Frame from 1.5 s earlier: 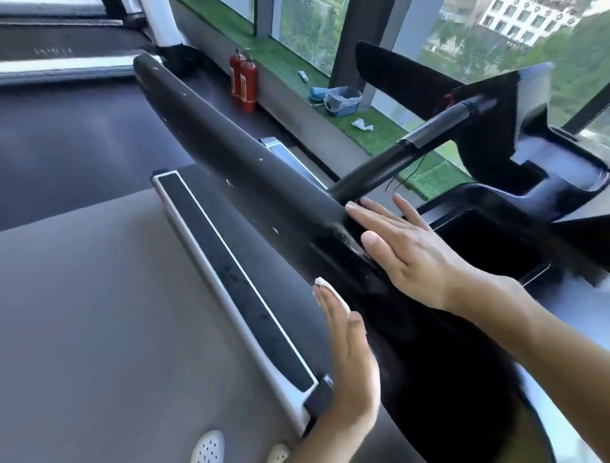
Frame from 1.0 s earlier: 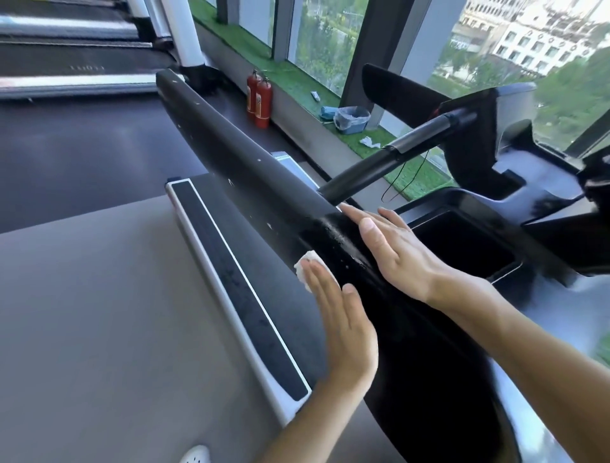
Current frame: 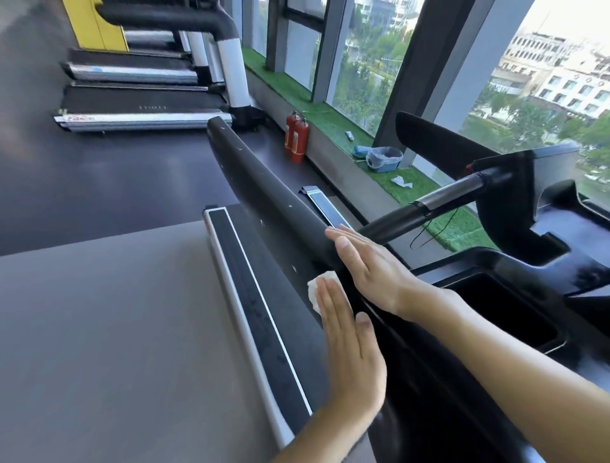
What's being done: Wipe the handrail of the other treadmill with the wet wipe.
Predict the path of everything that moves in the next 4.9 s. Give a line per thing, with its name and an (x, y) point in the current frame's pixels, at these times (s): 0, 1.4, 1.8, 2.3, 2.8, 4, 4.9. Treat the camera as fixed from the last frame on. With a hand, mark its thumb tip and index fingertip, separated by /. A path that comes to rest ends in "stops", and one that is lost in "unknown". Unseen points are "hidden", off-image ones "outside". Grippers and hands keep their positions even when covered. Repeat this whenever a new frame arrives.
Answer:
white wet wipe: (325, 290) (280, 258) (277, 246) (278, 230) (262, 226) (252, 208) (249, 197)
left hand: (357, 306)/(330, 273) (293, 267)/(276, 251) (299, 256)/(279, 235) (304, 245)/(286, 219) (278, 230)/(263, 214) (268, 210)/(254, 198) (265, 196)/(258, 187)
right hand: (340, 242)/(327, 239) (300, 208)/(297, 206) (300, 205)/(297, 205) (299, 204)/(297, 204) (277, 200)/(276, 187) (268, 181)/(267, 181) (263, 173)/(261, 177)

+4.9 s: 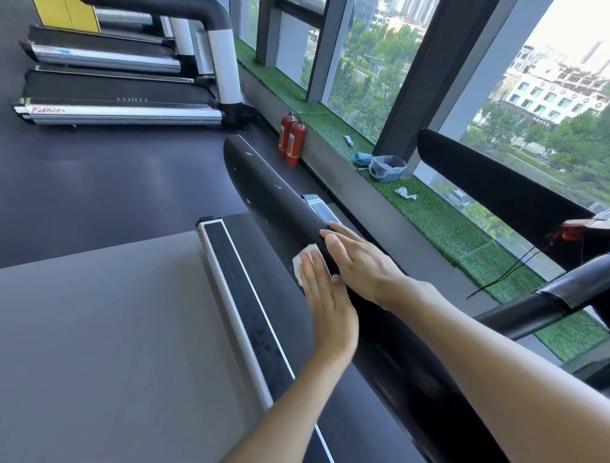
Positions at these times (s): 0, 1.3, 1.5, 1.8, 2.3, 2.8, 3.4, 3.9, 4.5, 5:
white wet wipe: (307, 263) (306, 273) (287, 234) (295, 250) (277, 246) (279, 250) (275, 232) (271, 219) (256, 219) (258, 227)
left hand: (333, 267)/(313, 247) (335, 287)/(311, 260) (311, 240)/(292, 217) (323, 261)/(302, 235) (298, 250)/(279, 233) (302, 255)/(279, 243) (301, 240)/(278, 219) (297, 229)/(277, 208) (272, 221)/(257, 213) (274, 233)/(258, 225)
right hand: (330, 236)/(316, 232) (321, 219)/(312, 219) (321, 219)/(311, 220) (319, 221)/(312, 221) (314, 228)/(308, 222) (302, 212)/(293, 206) (305, 209)/(296, 205) (300, 201)/(296, 199) (275, 193)/(270, 190) (278, 177)/(274, 179)

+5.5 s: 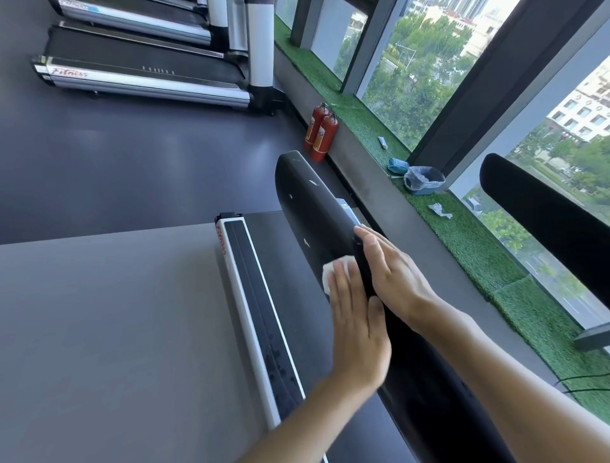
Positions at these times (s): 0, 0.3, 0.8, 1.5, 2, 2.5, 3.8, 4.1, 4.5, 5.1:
white wet wipe: (337, 273) (334, 270) (313, 261) (302, 249) (296, 217) (309, 226) (293, 199) (287, 186) (283, 189) (278, 199)
left hand: (370, 292)/(346, 259) (371, 286)/(343, 255) (338, 266)/(315, 248) (327, 260)/(306, 243) (322, 225)/(302, 204) (340, 242)/(318, 215) (317, 210)/(298, 188) (315, 197)/(285, 178) (309, 199)/(285, 181) (299, 202)/(282, 193)
right hand: (368, 235)/(353, 224) (365, 235)/(349, 235) (341, 221)/(330, 215) (330, 208)/(323, 201) (340, 204)/(334, 196) (340, 201)/(330, 193) (329, 188)/(327, 180) (310, 174)/(312, 162) (308, 173)/(308, 163) (305, 159)/(304, 157)

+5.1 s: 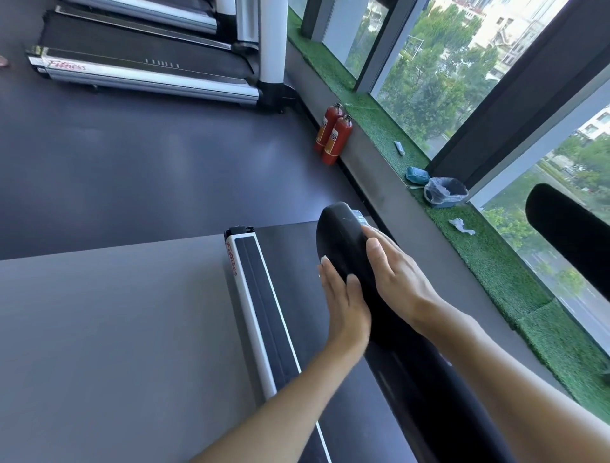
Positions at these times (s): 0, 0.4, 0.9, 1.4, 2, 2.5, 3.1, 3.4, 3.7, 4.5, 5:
white wet wipe: (322, 265) (317, 233) (335, 247) (347, 273) (470, 448) outside hidden outside outside outside outside
left hand: (351, 273)/(326, 255) (344, 239)/(323, 217) (367, 271)/(344, 237) (360, 300)/(356, 260) (464, 459)/(479, 425) outside unknown
right hand: (373, 237)/(360, 220) (372, 238)/(361, 223) (371, 238)/(363, 224) (397, 235)/(375, 240) outside/(534, 453) outside unknown

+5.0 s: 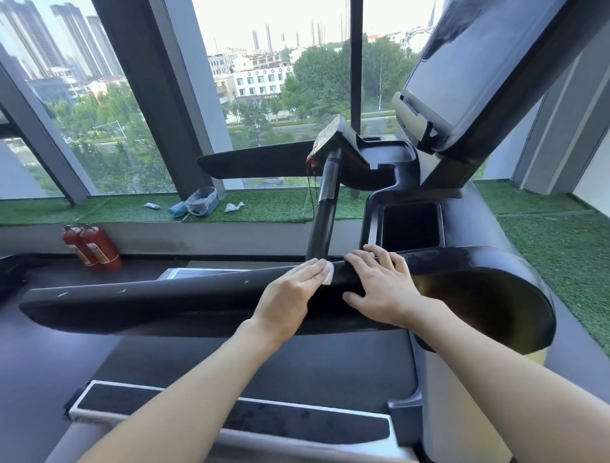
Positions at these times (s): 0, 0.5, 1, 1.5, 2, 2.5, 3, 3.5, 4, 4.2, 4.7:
white wet wipe: (327, 273) (326, 272) (335, 271) (292, 272) (315, 269) (296, 270) (293, 271) (264, 260) (258, 272) (248, 263) (235, 266)
left hand: (300, 289)/(323, 265) (305, 280)/(324, 269) (334, 278)/(335, 265) (265, 289)/(289, 265) (289, 290)/(310, 266) (270, 285)/(295, 259) (280, 273)/(290, 265) (250, 265)/(269, 256) (252, 275)/(262, 269) (245, 265)/(255, 261) (231, 270)/(240, 264)
right hand: (342, 287)/(344, 249) (342, 288)/(345, 249) (342, 289)/(344, 249) (341, 290)/(344, 250) (333, 292)/(335, 247) (308, 277)/(307, 248) (292, 292)/(296, 248) stops

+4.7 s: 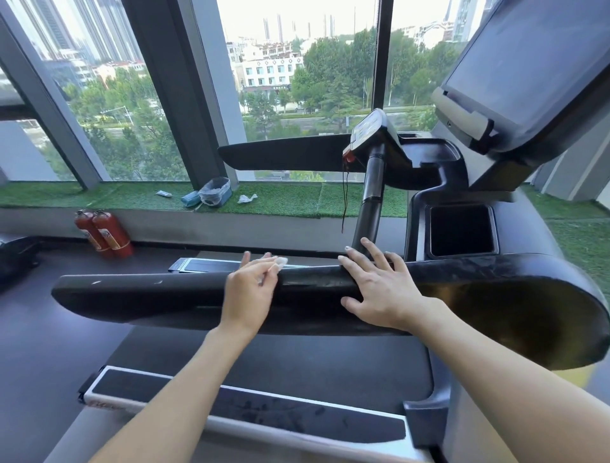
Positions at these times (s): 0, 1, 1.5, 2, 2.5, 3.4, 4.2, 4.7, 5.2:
white wet wipe: (278, 263) (279, 259) (282, 272) (263, 263) (232, 266) (213, 269) (246, 266) (226, 272) (213, 258)
left hand: (274, 266)/(284, 261) (271, 263)/(282, 259) (270, 276)/(283, 273) (254, 272)/(264, 264) (219, 272)/(235, 263) (204, 274)/(215, 263) (236, 273)/(249, 264) (215, 275)/(227, 268) (201, 248)/(204, 243)
right hand: (340, 295)/(339, 251) (294, 271)/(306, 252) (293, 277)/(305, 265) (271, 279)/(277, 255) (269, 287)/(276, 260) (250, 293)/(259, 263) (245, 296)/(255, 270) (225, 288)/(225, 255) (218, 251)/(222, 256)

